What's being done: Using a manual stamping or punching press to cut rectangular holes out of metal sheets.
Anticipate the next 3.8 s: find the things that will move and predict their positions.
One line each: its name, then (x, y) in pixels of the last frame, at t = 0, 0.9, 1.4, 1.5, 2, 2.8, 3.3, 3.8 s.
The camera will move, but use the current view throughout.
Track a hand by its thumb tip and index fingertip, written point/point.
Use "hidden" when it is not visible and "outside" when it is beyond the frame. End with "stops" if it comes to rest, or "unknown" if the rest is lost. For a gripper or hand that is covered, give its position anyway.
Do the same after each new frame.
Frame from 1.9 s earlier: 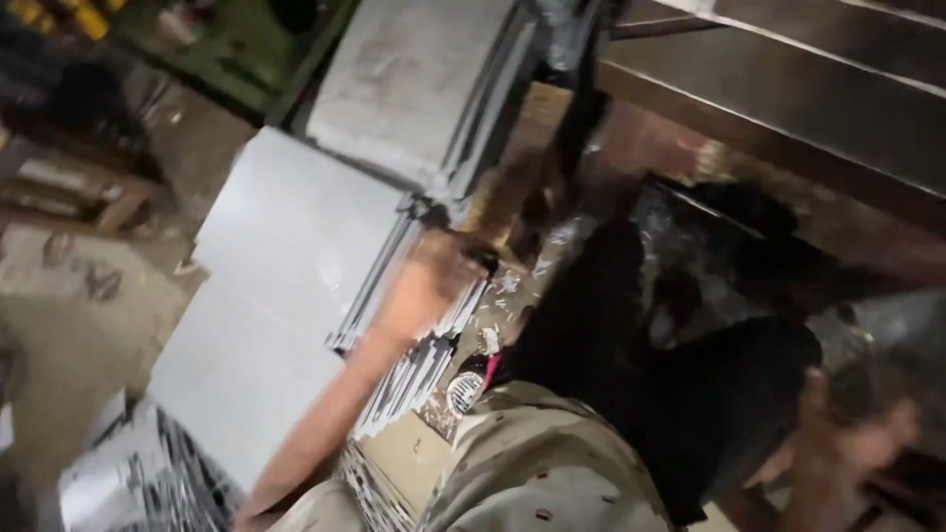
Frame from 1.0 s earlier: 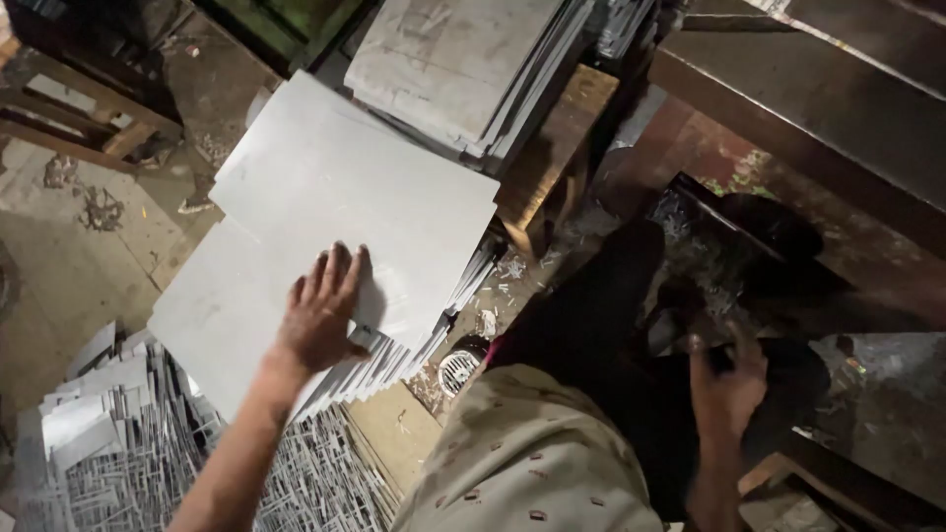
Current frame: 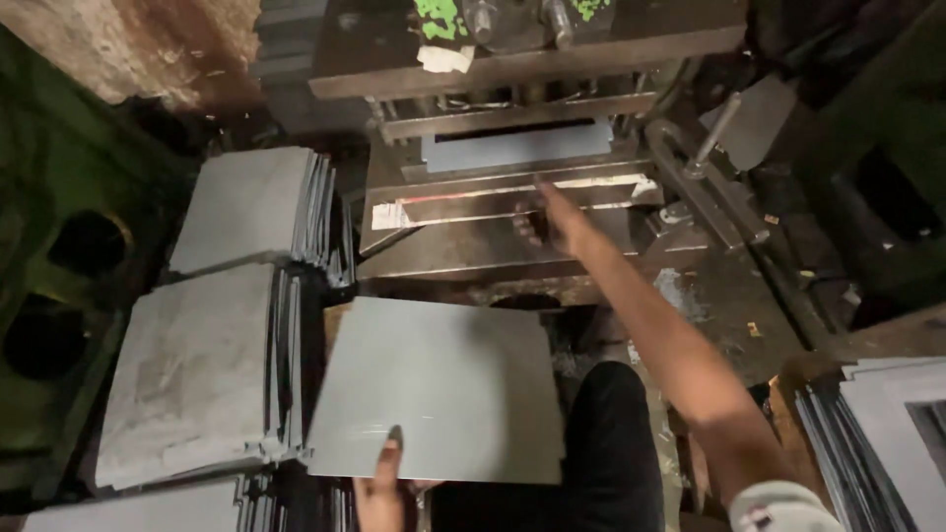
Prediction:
gray metal sheet: (517, 143) (668, 330) (695, 412) (684, 414) (672, 427) outside outside hidden
gray metal sheet: (439, 392) (446, 289) (522, 148) (520, 138) (535, 129) (544, 144) stops
left hand: (386, 438)/(382, 434) (408, 343)/(407, 332) (499, 180)/(504, 183) (502, 174)/(499, 183) (525, 145)/(532, 160) (547, 428)/(545, 419) (549, 429)/(547, 422) (478, 495)/(472, 457)
right hand: (542, 174)/(522, 209) (672, 432)/(683, 408) (710, 494)/(703, 479) (701, 494)/(693, 478) (692, 508)/(690, 497) outside (894, 487)/outside (701, 460)/(736, 440)

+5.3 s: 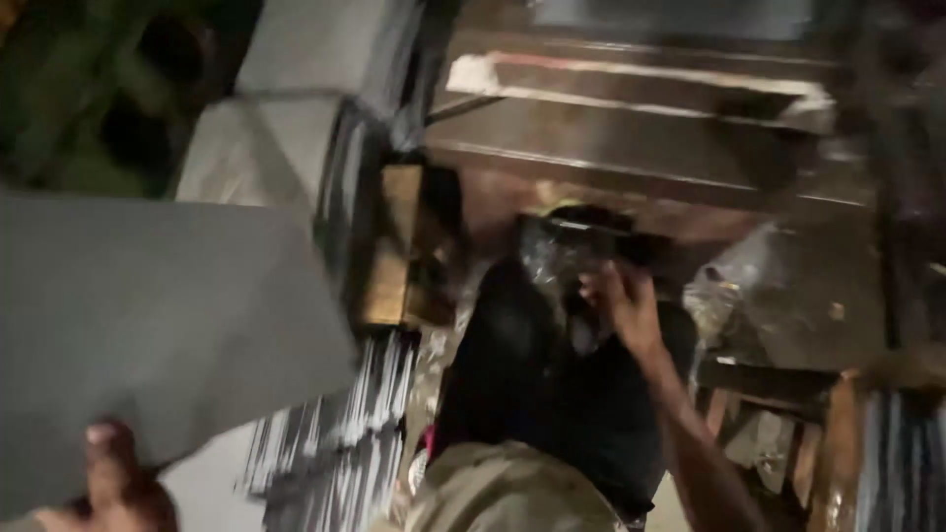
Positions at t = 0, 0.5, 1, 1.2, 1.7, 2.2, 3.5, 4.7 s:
gray metal sheet: (668, 15) (642, 4) (666, 199) (758, 300) (745, 370) (721, 372) outside outside
gray metal sheet: (155, 340) (491, 314) (478, 248) (567, 131) (649, 18) outside (664, 29) (664, 29)
gray metal sheet: hidden (207, 346) (207, 346) (207, 346) hidden hidden hidden (154, 352)
left hand: (131, 437)/(130, 442) (424, 356)/(421, 339) (425, 291)/(417, 283) (476, 197)/(476, 188) (587, 65)/(585, 80) (619, 16)/(625, 38) (584, 353)/(582, 345) (264, 314)/(201, 301)
right hand: (604, 267)/(598, 261) outside/(619, 42) (691, 284)/(656, 288) (759, 403)/(718, 408) (735, 445)/(704, 440) (714, 452)/(694, 439) outside (617, 338)/(642, 316)

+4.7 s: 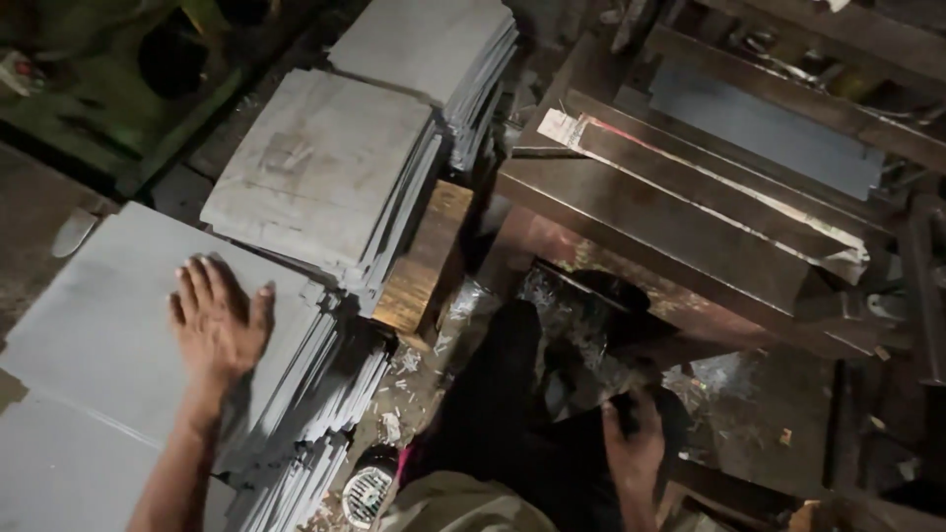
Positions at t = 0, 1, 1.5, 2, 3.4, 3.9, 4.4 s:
gray metal sheet: (766, 130) hidden hidden hidden (831, 83) (801, 429) (772, 503)
gray metal sheet: (163, 325) (263, 344) (263, 344) (315, 352) (523, 361) (689, 271) (842, 143)
left hand: (265, 285)/(201, 252) (314, 312)/(231, 283) (332, 363)/(299, 313) (385, 453)/(377, 338) (439, 370)/(434, 361) (553, 276)/(548, 262) (727, 146)/(718, 146)
right hand: (607, 402)/(634, 386) (612, 457)/(632, 440) (597, 446)/(614, 427) (603, 436)/(617, 419) (798, 88)/(728, 126) (763, 520)/(736, 498) outside

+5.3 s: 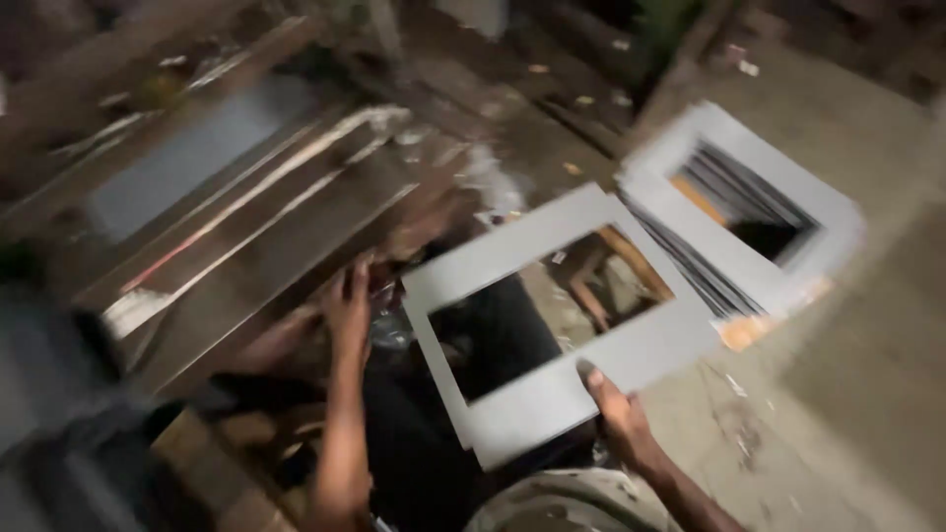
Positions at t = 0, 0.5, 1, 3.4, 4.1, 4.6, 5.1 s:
gray metal sheet: (554, 318) (846, 165) (753, 197) (616, 227) stops
gray metal sheet: (200, 160) (200, 160) (200, 160) (200, 160) (407, 248) (540, 266) (527, 305)
gray metal sheet: hidden hidden hidden (295, 492) (218, 398) (202, 189) (186, 170)
left hand: (358, 267)/(361, 268) (437, 371)/(432, 368) (441, 376)/(436, 370) outside (229, 467)/(250, 459) (172, 258)/(190, 247) (191, 190)/(202, 193)
right hand: (595, 371)/(576, 372) (776, 234)/(735, 256) (659, 235)/(721, 182) (228, 111)/(229, 161) (458, 343)/(464, 307) (580, 325)/(560, 330) (589, 383)/(585, 367)

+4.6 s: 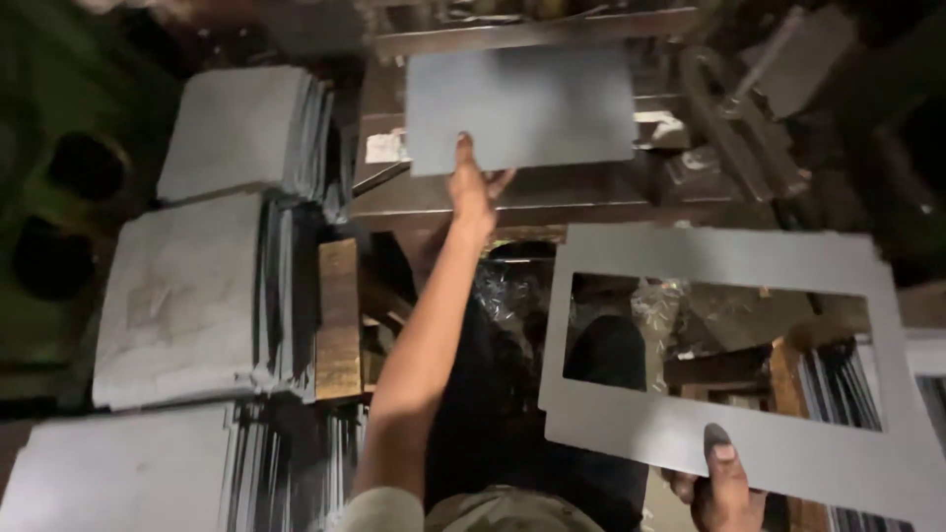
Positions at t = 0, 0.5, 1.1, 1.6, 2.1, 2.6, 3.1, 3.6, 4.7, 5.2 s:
gray metal sheet: (721, 362) (658, 380) (649, 368) (740, 405) outside (907, 377) stops
gray metal sheet: (520, 109) (519, 88) (557, 48) (556, 79) stops
gray metal sheet: (118, 473) (118, 473) (118, 473) (118, 473) (118, 473) (118, 473) (118, 473) (111, 401) (6, 349) (381, 309)
left hand: (460, 142)/(468, 141) (504, 103)/(506, 110) (529, 59)/(537, 83) (541, 301)/(547, 302) (525, 356)/(523, 351) (528, 362)/(523, 357) (478, 401)/(480, 381) (155, 394)/(93, 378) (29, 483)/(39, 476) (356, 402)/(345, 383)
right hand: (720, 441)/(689, 428) (662, 491)/(668, 476) (651, 449)/(649, 445) (710, 485)/(685, 466) outside/(922, 508) (855, 442)/(939, 459) (646, 389)/(676, 390) (532, 386)/(550, 364) (507, 341)/(515, 326) (539, 86)/(513, 110)

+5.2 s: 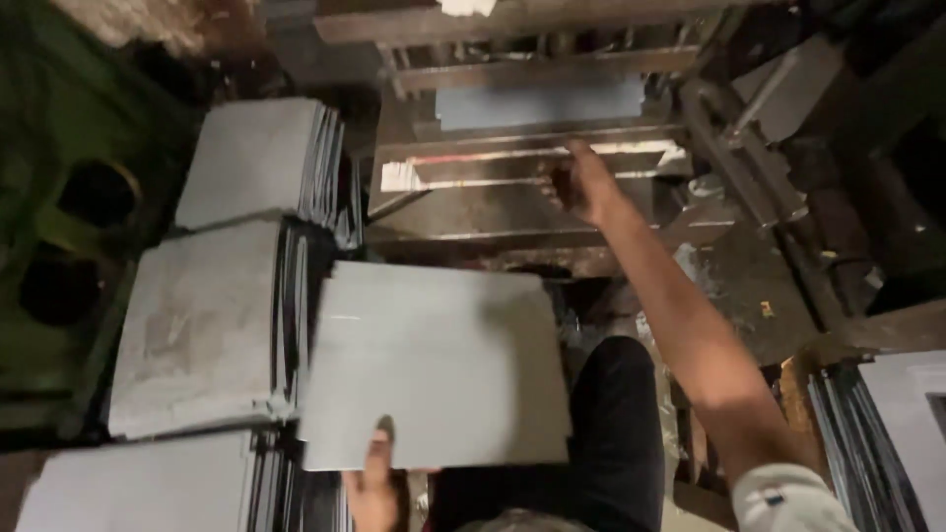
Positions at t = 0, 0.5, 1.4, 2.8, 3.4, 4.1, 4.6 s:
gray metal sheet: (540, 103) (550, 141) (690, 406) outside outside hidden hidden
gray metal sheet: (436, 366) (452, 370) (568, 124) (693, 147) (693, 147) hidden hidden
gray metal sheet: (140, 485) (140, 485) hidden hidden hidden (113, 457) (135, 471)
left hand: (392, 452)/(382, 434) (400, 427)/(394, 414) (514, 160)/(510, 170) (546, 400)/(539, 393) (534, 401)/(532, 389) (229, 409)/(211, 380) (222, 471)/(136, 453)
right hand: (572, 141)/(546, 163) (543, 206)/(541, 181) (695, 483)/(690, 469) outside (864, 482)/outside (546, 428)/(561, 397) (533, 423)/(547, 395)

